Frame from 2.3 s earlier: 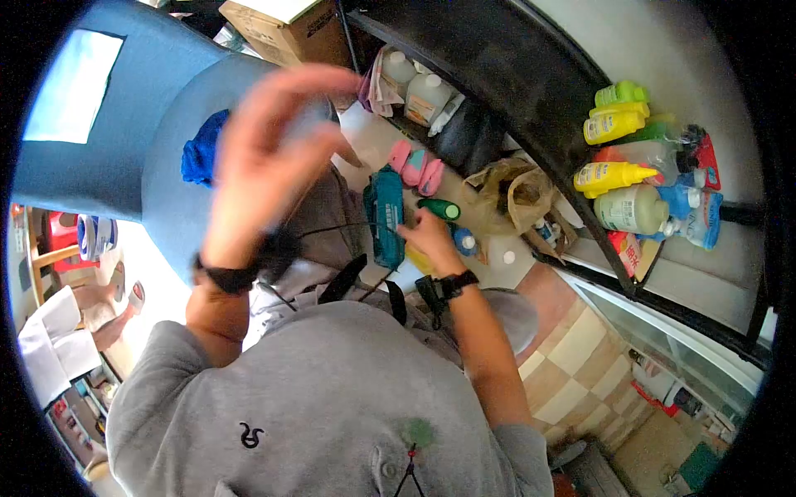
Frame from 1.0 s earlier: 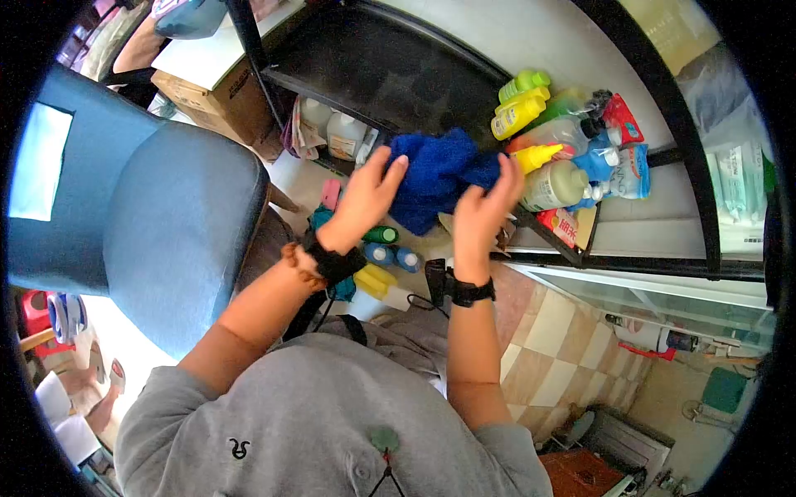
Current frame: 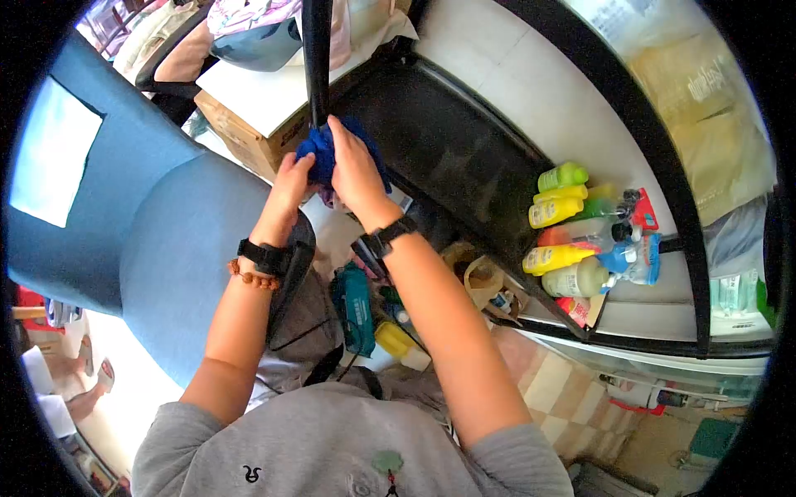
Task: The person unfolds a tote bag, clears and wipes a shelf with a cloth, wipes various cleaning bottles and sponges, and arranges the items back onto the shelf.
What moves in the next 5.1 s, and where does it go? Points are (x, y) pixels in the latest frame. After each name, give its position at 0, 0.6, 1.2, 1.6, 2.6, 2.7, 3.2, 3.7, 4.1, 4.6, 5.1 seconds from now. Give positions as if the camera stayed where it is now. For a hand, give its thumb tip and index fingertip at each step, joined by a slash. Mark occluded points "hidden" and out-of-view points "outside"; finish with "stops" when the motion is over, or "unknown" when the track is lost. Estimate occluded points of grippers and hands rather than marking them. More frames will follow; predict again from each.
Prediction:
blue cloth: (326, 152) (344, 128) (411, 95) (393, 99) (393, 108) (401, 98) (446, 109) (453, 143) (465, 138) (499, 159) (500, 191)
left hand: (311, 151)/(315, 156) (323, 116)/(324, 117) (396, 164)/(392, 141) (398, 169)/(392, 147) (373, 167)/(380, 127) (373, 168)/(383, 136) (373, 167)/(384, 140) (385, 162)/(386, 137) stops
right hand: (340, 155)/(332, 118) (370, 164)/(387, 149) (413, 83)/(432, 70) (384, 92)/(385, 68) (377, 132)/(374, 100) (377, 98)/(379, 78) (440, 114)/(451, 96) (462, 185)/(446, 156) (449, 155)/(437, 135) (490, 151)/(499, 138) (457, 200)/(460, 190)

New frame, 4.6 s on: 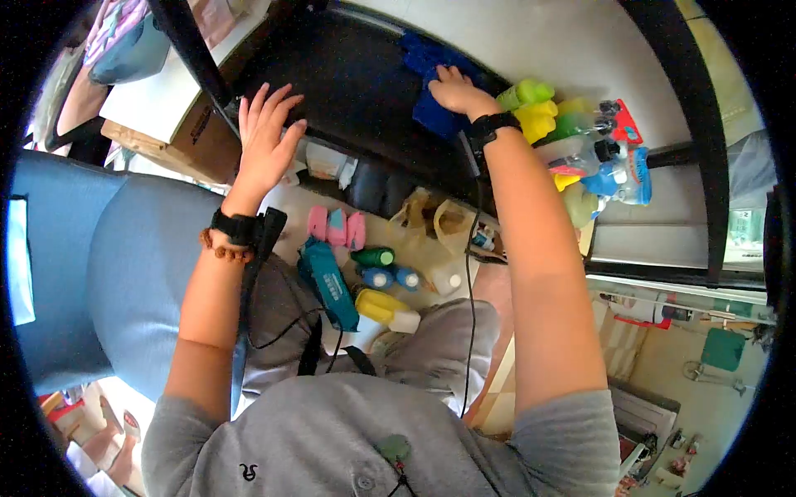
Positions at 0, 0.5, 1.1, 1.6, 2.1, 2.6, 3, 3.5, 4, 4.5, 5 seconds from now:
blue cloth: (440, 87) (441, 121) (425, 119) (512, 258) (455, 279) (429, 299) (422, 306) (506, 329) (544, 338) (531, 347) (537, 345)
large white bottle with orange label: (445, 278) (445, 278) (445, 278) (445, 278) (445, 278) (445, 278) (445, 278) (445, 278) (445, 278) (447, 281) (463, 287)
left hand: (298, 123)/(299, 97) (302, 122)/(301, 95) (297, 118)/(297, 93) (480, 241)/(491, 193) (444, 270)/(449, 254) (455, 307)/(462, 295) (409, 275)/(403, 265) (515, 403)/(530, 389) (424, 304)/(448, 288) (444, 289)/(464, 264) (458, 301)/(467, 269)
right hand: (431, 81)/(440, 65) (401, 145)/(403, 132) (425, 166)/(418, 160) (569, 223)/(572, 217) (488, 277)/(455, 257) (400, 317)/(409, 281) (479, 293)/(480, 283) (513, 316)/(509, 306) (561, 335)/(560, 325) (550, 352)/(551, 341) (544, 346)/(546, 333)

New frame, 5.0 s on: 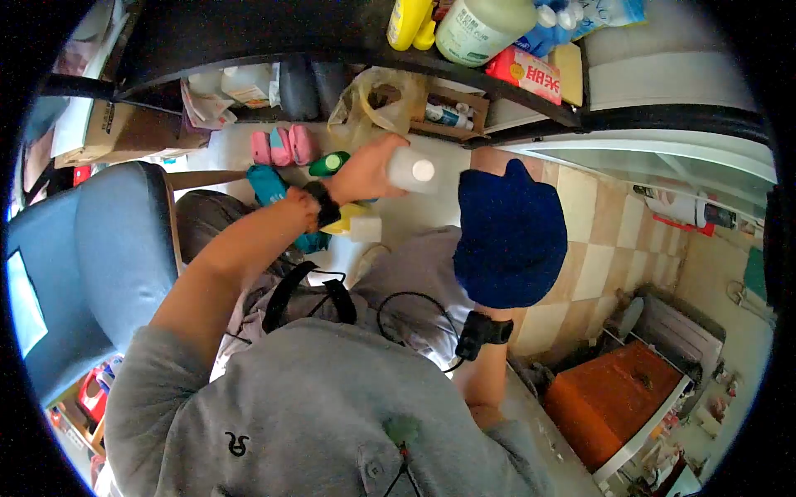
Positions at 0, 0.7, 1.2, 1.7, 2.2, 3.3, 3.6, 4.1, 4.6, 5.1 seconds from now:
blue cloth: (511, 236) (449, 213) (374, 198) (341, 207) (432, 163) (303, 186) (291, 248) (282, 211) (355, 191) (243, 148)
large white bottle with orange label: (413, 171) (369, 235) (339, 219) (309, 231) (269, 201) (213, 207) (175, 198) (140, 185) (108, 141) (200, 176)
left hand: (404, 189)/(406, 145) (385, 266)/(360, 179) (372, 220)/(341, 163) (350, 255)/(307, 178) (293, 231)/(237, 153) (252, 264)/(193, 145) (171, 228)/(145, 141) (100, 220)/(124, 143) (79, 261)/(96, 111) (246, 250)/(215, 135)
right hand: (523, 237)/(525, 217) (375, 222)/(380, 156) (350, 159)/(395, 171) (314, 237)/(313, 178) (462, 219)/(444, 160) (235, 197)/(206, 109) (244, 250)/(220, 164) (238, 247)/(217, 156) (346, 108)/(302, 102) (223, 214)/(190, 152)

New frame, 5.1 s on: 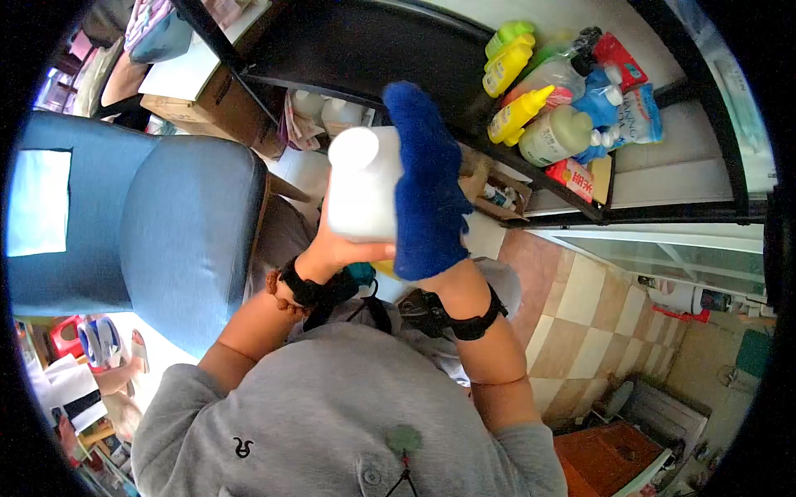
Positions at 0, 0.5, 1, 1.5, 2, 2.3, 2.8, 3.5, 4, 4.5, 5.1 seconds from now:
blue cloth: (425, 184) (425, 205) (395, 266) (501, 219) (503, 237) (451, 226) (477, 253) (447, 221) (440, 223) (421, 246) (446, 234)
large white bottle with orange label: (366, 186) (348, 168) (339, 159) (384, 184) (365, 179) (349, 189) (371, 226) (382, 193) (315, 192) (294, 168) (328, 113)
left hand: (392, 253)/(375, 162) (369, 231)/(368, 154) (284, 226)/(322, 140) (303, 121)/(337, 99) (238, 156)/(280, 104) (362, 252)/(298, 131) (383, 288)/(316, 116) (387, 256)/(354, 163) (300, 298)/(322, 191) (336, 237)/(343, 179) (377, 163)/(247, 90)
right hand: (384, 221)/(384, 168) (393, 225)/(400, 176) (460, 200)/(428, 181) (478, 216)/(472, 182) (411, 265)/(402, 219) (401, 232)/(406, 177) (415, 228)/(415, 173) (393, 210)/(404, 151) (402, 202)/(390, 181) (392, 225)/(398, 182) (442, 236)/(464, 190)

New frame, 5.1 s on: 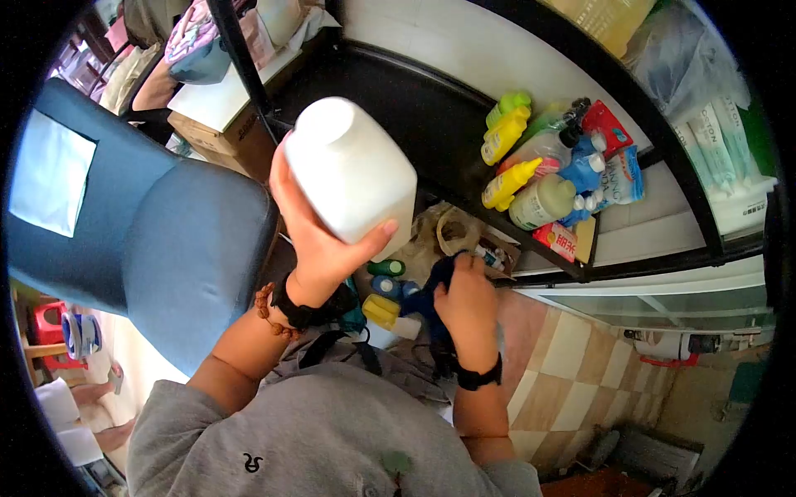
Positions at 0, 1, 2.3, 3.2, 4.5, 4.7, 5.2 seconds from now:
blue cloth: (438, 288) (387, 211) (358, 104) (345, 96) (514, 295) (523, 303) (538, 339)
large white bottle with orange label: (353, 176) (398, 107) (338, 34) hidden hidden hidden hidden
yellow detergent bottle with white cap: (388, 316) (388, 316) (388, 316) (388, 316) (388, 316) (391, 317) (426, 315)
left hand: (388, 223)/(287, 144) (360, 165)/(377, 123) (333, 126)/(321, 94) (340, 137)/(333, 115) (386, 296)/(405, 277) (389, 323)/(400, 309) (418, 327)/(425, 300)
right hand: (434, 289)/(456, 250) (383, 153)/(403, 110) (344, 32)/(362, 18) (338, 41)/(343, 40) (529, 329)/(530, 286) (544, 344)/(548, 301) (550, 375)/(559, 338)

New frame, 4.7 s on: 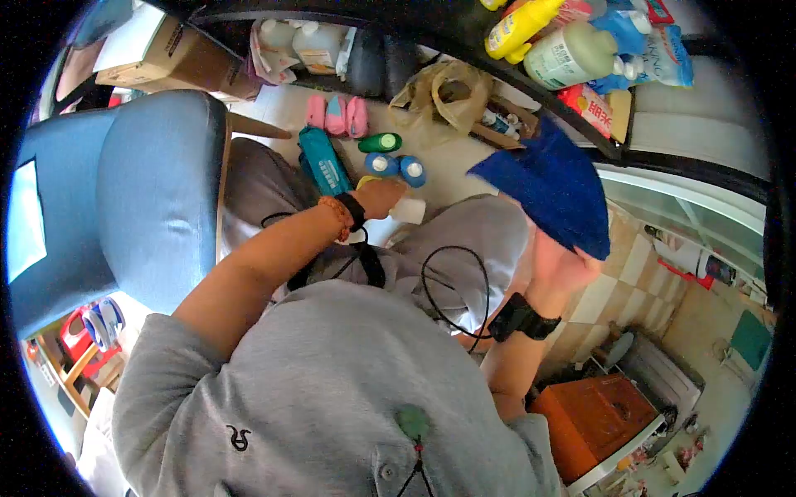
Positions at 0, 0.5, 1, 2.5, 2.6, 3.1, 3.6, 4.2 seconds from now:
blue cloth: (553, 186) (572, 235) (464, 138) (494, 135) (469, 158) (431, 167) (396, 176) (419, 219)
yellow detergent bottle with white cap: (389, 201) (422, 199) (356, 115) (358, 120) (358, 117) (363, 232) (361, 268) (378, 137)
left hand: (388, 209)/(399, 191) (417, 217)/(423, 181) (366, 153)/(373, 100) (238, 235)/(254, 94) (229, 225)/(267, 83) (354, 151)/(425, 76) (358, 180)/(375, 190) (316, 108)/(313, 47)
right hand: (583, 246)/(586, 187) (585, 285)/(598, 238) (380, 239)/(396, 156) (525, 134)/(525, 84) (518, 122)/(484, 84) (389, 144)/(348, 125) (363, 150)/(335, 140) (462, 155)/(432, 133)

